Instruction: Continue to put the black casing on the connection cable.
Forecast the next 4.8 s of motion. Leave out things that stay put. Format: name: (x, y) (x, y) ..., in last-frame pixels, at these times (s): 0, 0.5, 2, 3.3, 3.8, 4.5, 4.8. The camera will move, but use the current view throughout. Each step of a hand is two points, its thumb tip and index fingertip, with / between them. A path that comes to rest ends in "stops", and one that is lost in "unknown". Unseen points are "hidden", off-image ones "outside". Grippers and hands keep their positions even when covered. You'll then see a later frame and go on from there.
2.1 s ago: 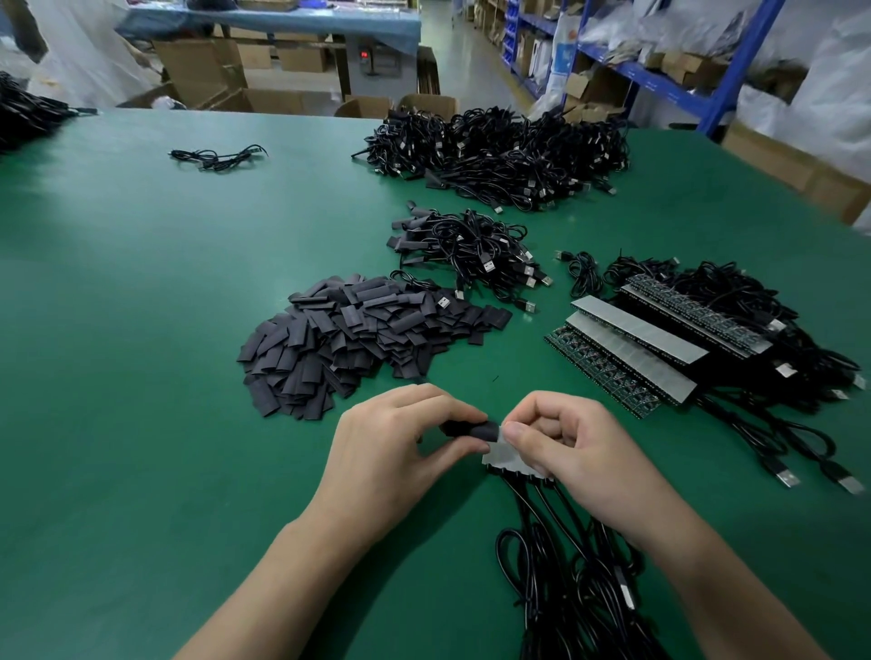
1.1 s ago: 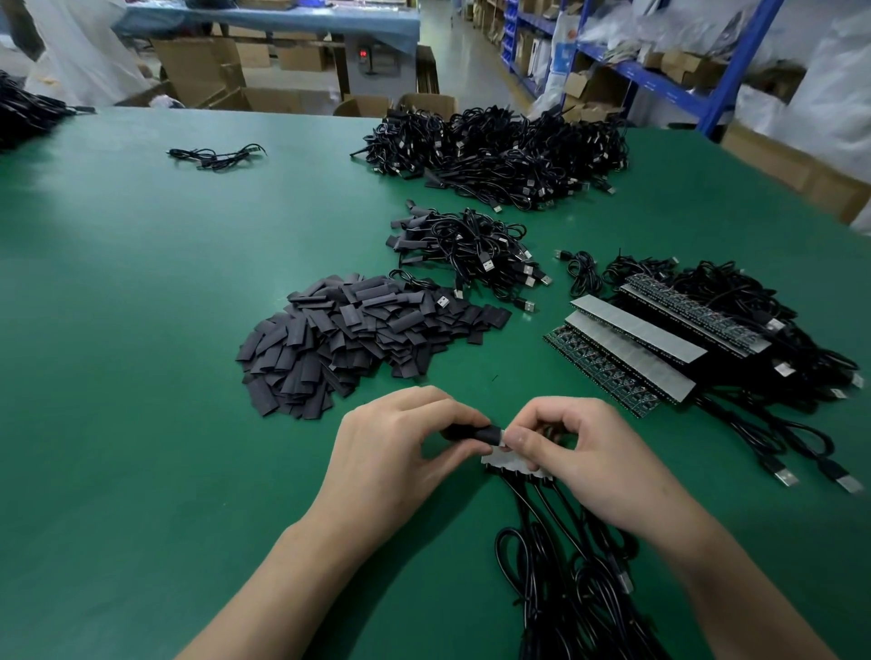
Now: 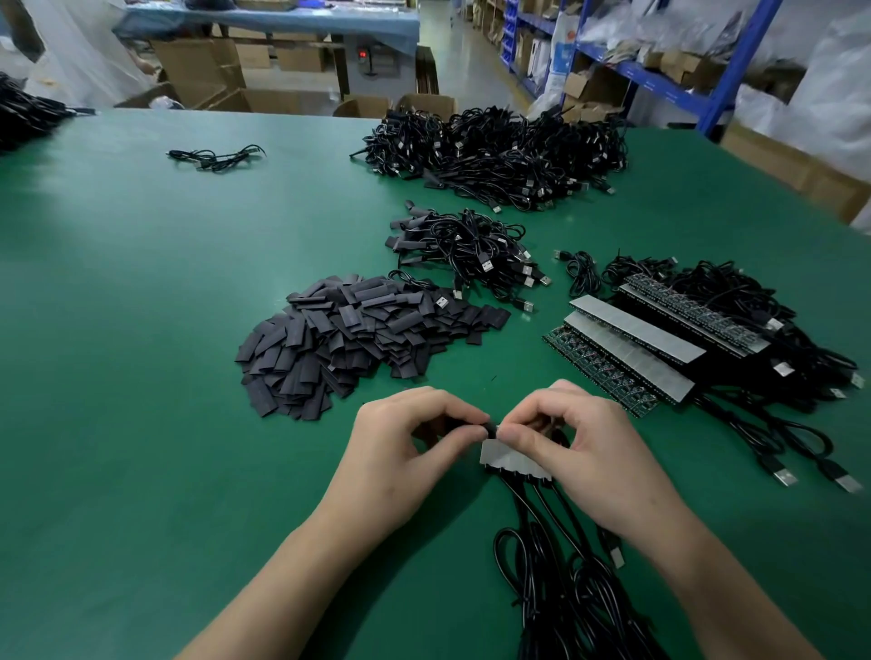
black USB cable with small circuit board: (561, 438) (558, 437) (559, 434) (536, 424) (570, 333) hidden hidden
black casing sleeve: (463, 427) (460, 423) (461, 425) (462, 393) (469, 322) hidden hidden
circuit board strip with attached cables: (512, 460) (512, 460) (512, 460) (512, 460) (512, 460) (503, 459) (502, 437)
left hand: (481, 430)/(486, 427) (475, 423)/(476, 422) (485, 431)/(491, 412) (440, 382)/(448, 372) (429, 369)/(432, 420) (510, 476)/(495, 420) (497, 462)/(484, 406)
right hand: (498, 434)/(504, 439) (493, 430)/(502, 432) (495, 436)/(506, 433) (488, 436)/(488, 416) (524, 332)/(529, 342) (493, 372)/(488, 373) (492, 407)/(499, 421)

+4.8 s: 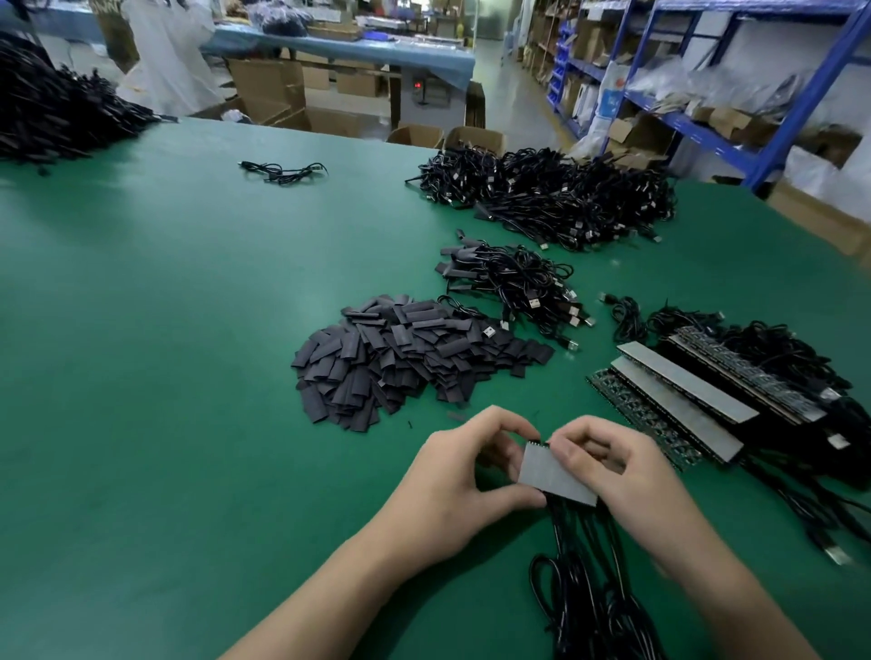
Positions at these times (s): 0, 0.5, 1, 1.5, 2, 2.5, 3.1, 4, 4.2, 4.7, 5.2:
circuit board strip with attached cables: (557, 475) (574, 457) (580, 465) (609, 457) (568, 490) (557, 491) (568, 485) (565, 497) stops
black USB cable with small circuit board: hidden hidden (557, 580) (459, 555) (465, 604) (462, 611) (470, 599) (669, 546) (664, 553) (613, 500) (638, 569)
black casing sleeve: hidden hidden hidden hidden hidden hidden hidden hidden (452, 398) (462, 395) (557, 456)
black USB cable with small circuit board: hidden hidden hidden (579, 605) (568, 625) (564, 627) (564, 617) stops
left hand: (542, 498)/(533, 441) (545, 490)/(542, 431) (547, 498)/(552, 437) (542, 485)/(560, 454) (541, 454)/(522, 492) (539, 451)/(504, 490) (539, 439)/(515, 487) (452, 403)/(451, 382) (457, 408)/(455, 390) (464, 395)/(468, 395) (546, 481)/(539, 468)
right hand: (542, 442)/(546, 457) (554, 444)/(553, 456) (559, 448)/(557, 466) (576, 439)/(599, 456) (538, 479)/(538, 482) (535, 483)/(534, 487) (542, 469)/(539, 484) (703, 402)/(705, 430) (645, 411)/(649, 452) (552, 451)/(568, 484) (552, 456)/(544, 474)

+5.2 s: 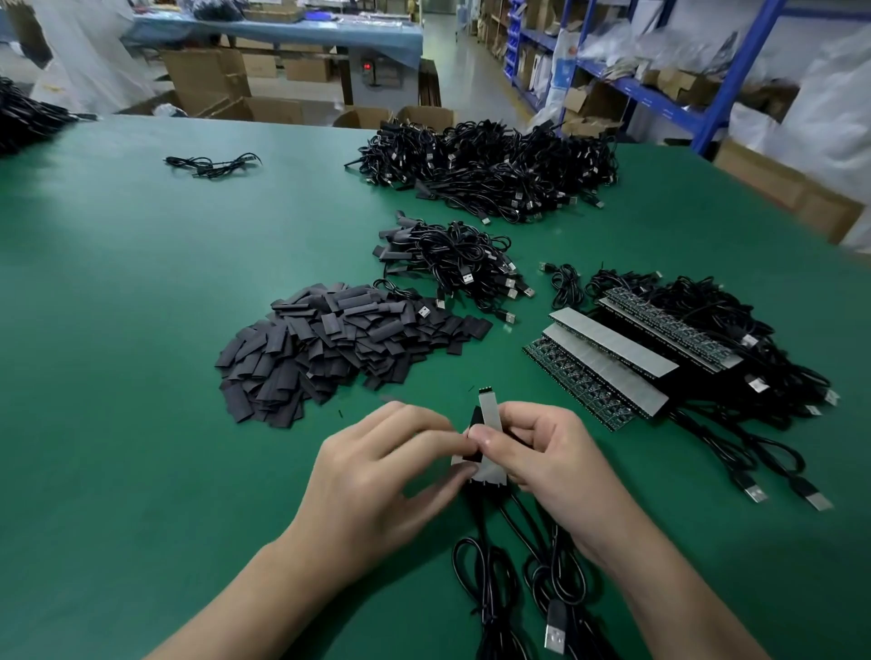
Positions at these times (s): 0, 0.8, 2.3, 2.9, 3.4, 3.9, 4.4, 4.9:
black USB cable with small circuit board: (551, 531) (552, 550) (540, 550) (539, 546) (541, 542) (542, 542) (543, 543) (537, 536)
black casing sleeve: (475, 429) (456, 430) (454, 440) (455, 441) (454, 442) (453, 451) (450, 452) (434, 427)
left hand: (465, 455)/(458, 443) (462, 446)/(456, 406) (459, 450)/(465, 415) (457, 451)/(468, 415) (459, 448)/(466, 419) (466, 456)/(467, 437) (462, 459)/(466, 443) (441, 437)/(444, 418)
right hand: (469, 429)/(461, 448) (481, 413)/(480, 434) (468, 432)/(452, 433) (470, 433)/(457, 437) (472, 436)/(463, 445) (468, 447)/(476, 462) (473, 451)/(478, 467) (485, 416)/(493, 434)

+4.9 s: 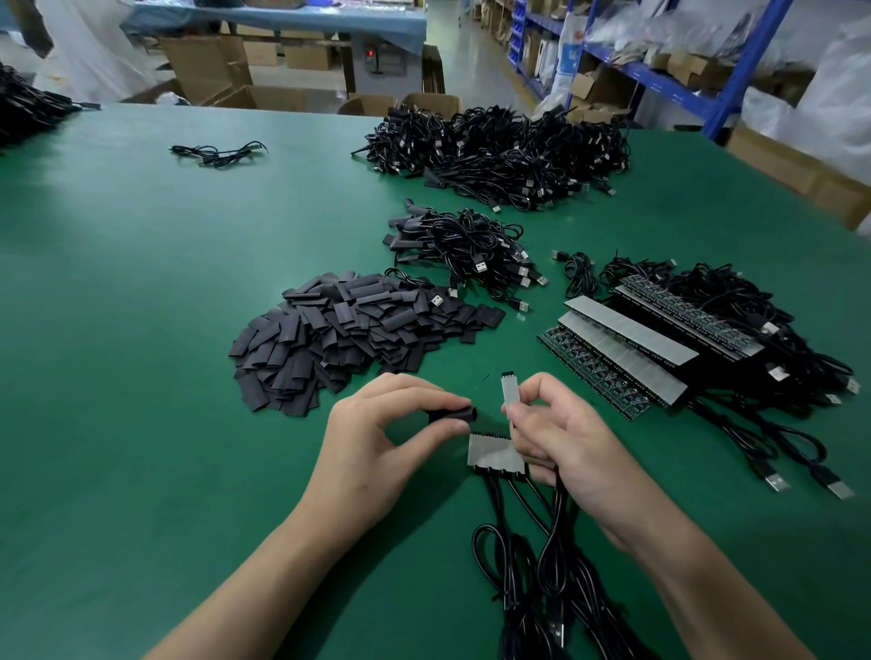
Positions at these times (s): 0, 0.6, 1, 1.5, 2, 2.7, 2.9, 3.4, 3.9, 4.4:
black casing sleeve: (453, 415) (446, 412) (455, 428) (462, 441) (455, 431) (460, 442) (462, 443) (461, 435) (459, 432) (458, 441)
left hand: (461, 426)/(463, 406) (456, 421)/(457, 403) (467, 435)/(466, 413) (476, 449)/(475, 428) (470, 438)/(468, 418) (471, 448)/(471, 427) (473, 448)/(474, 431) (477, 438)/(476, 425) (474, 438)/(471, 420) (474, 440)/(471, 428)
right hand: (505, 404)/(514, 423) (499, 423)/(490, 424) (499, 424)/(488, 427) (490, 435)/(488, 421) (504, 436)/(500, 439) (492, 442)/(492, 447) (492, 442)/(494, 451) (494, 432)/(493, 442) (493, 435)/(494, 442) (491, 439)/(488, 438)

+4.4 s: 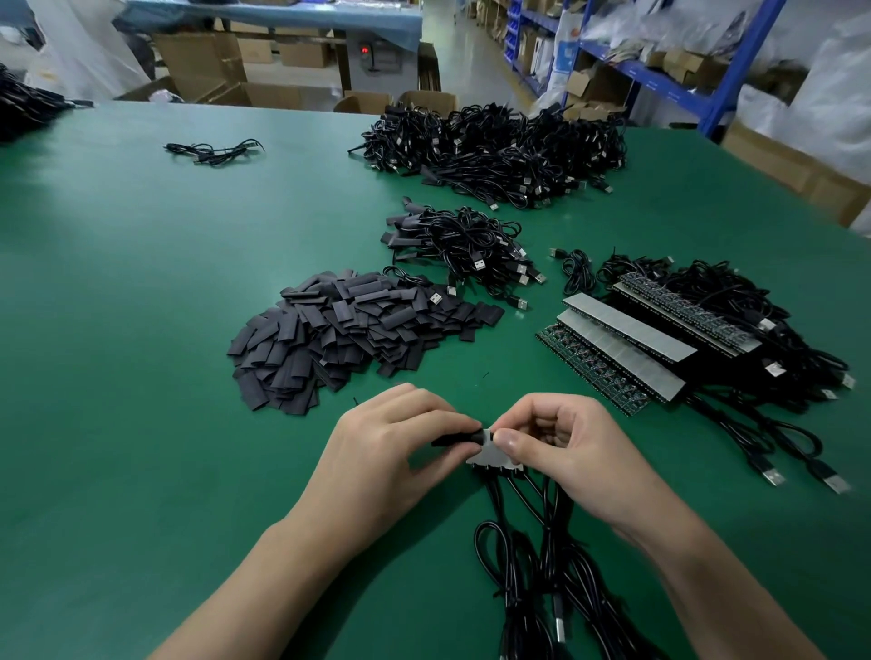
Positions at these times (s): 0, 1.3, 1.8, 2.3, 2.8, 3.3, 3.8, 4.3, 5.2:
circuit board strip with attached cables: (493, 457) (493, 457) (493, 457) (493, 457) (493, 457) (493, 457) (493, 457) (489, 450) (477, 423)
black USB cable with small circuit board: (553, 517) (550, 530) (548, 509) (548, 491) (545, 489) (512, 471) (523, 416) hidden hidden
black casing sleeve: (459, 438) (466, 443) (464, 404) (477, 401) (479, 396) (436, 381) (443, 336) hidden hidden
black USB cable with small circuit board: (510, 572) (510, 572) (510, 572) (510, 572) (510, 572) (510, 572) (510, 572) (510, 572) (496, 553)
left hand: (474, 437)/(472, 426) (459, 428)/(469, 448) (431, 401)/(443, 392) (447, 407)/(453, 387) (449, 403)/(453, 369) (412, 376)/(419, 370) (424, 386)/(415, 326) (494, 472)/(479, 410) (455, 407)/(448, 437)
right hand: (491, 436)/(489, 436) (480, 442)/(484, 439) (494, 421)/(498, 420) (496, 410)/(504, 399) (493, 418)/(499, 410) (483, 432)/(484, 433) (493, 370)/(494, 394) (429, 165)/(439, 151) (466, 418)/(462, 429)

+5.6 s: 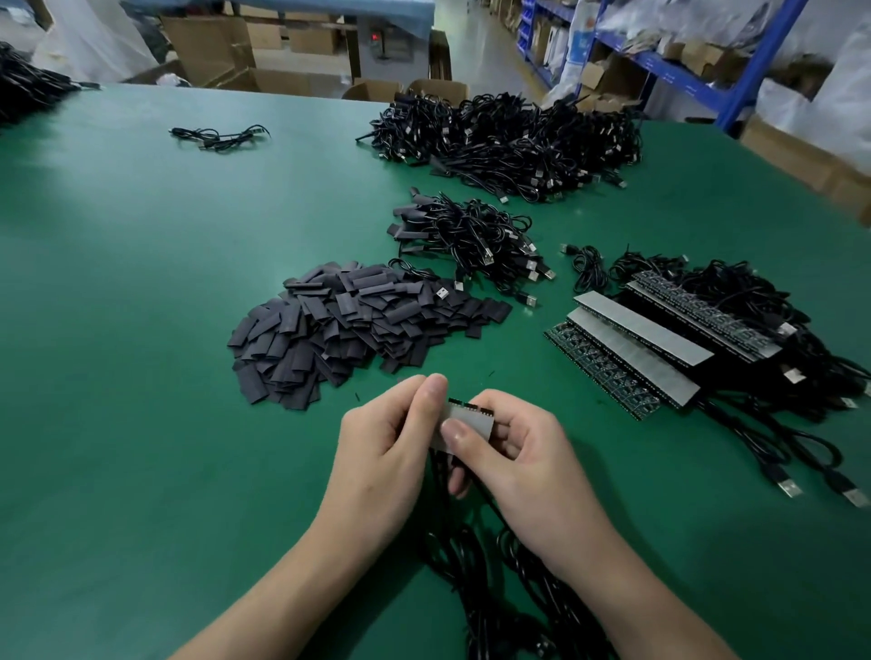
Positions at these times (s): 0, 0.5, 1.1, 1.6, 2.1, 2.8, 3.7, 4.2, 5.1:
circuit board strip with attached cables: (464, 427) (467, 440) (462, 442) (458, 442) (479, 439) (478, 449) stops
black USB cable with small circuit board: (457, 558) (441, 578) (436, 575) (425, 582) (442, 565) (500, 497) (532, 431) stops
black casing sleeve: hidden hidden hidden hidden hidden hidden hidden (414, 348) (460, 431)
left hand: (438, 377)/(442, 435) (445, 378)/(465, 445) (440, 381)/(453, 449) (431, 379)/(432, 457) (427, 374)/(404, 434) (377, 360)/(368, 372) (381, 346)/(378, 327) (406, 335)/(415, 327) (485, 454)/(474, 411)
right hand: (445, 424)/(445, 441) (447, 417)/(447, 446) (443, 421)/(442, 447) (432, 421)/(428, 445) (475, 404)/(479, 412) (549, 379)/(536, 399) (483, 415)/(495, 441) (481, 409)/(496, 437) (480, 421)/(486, 440)

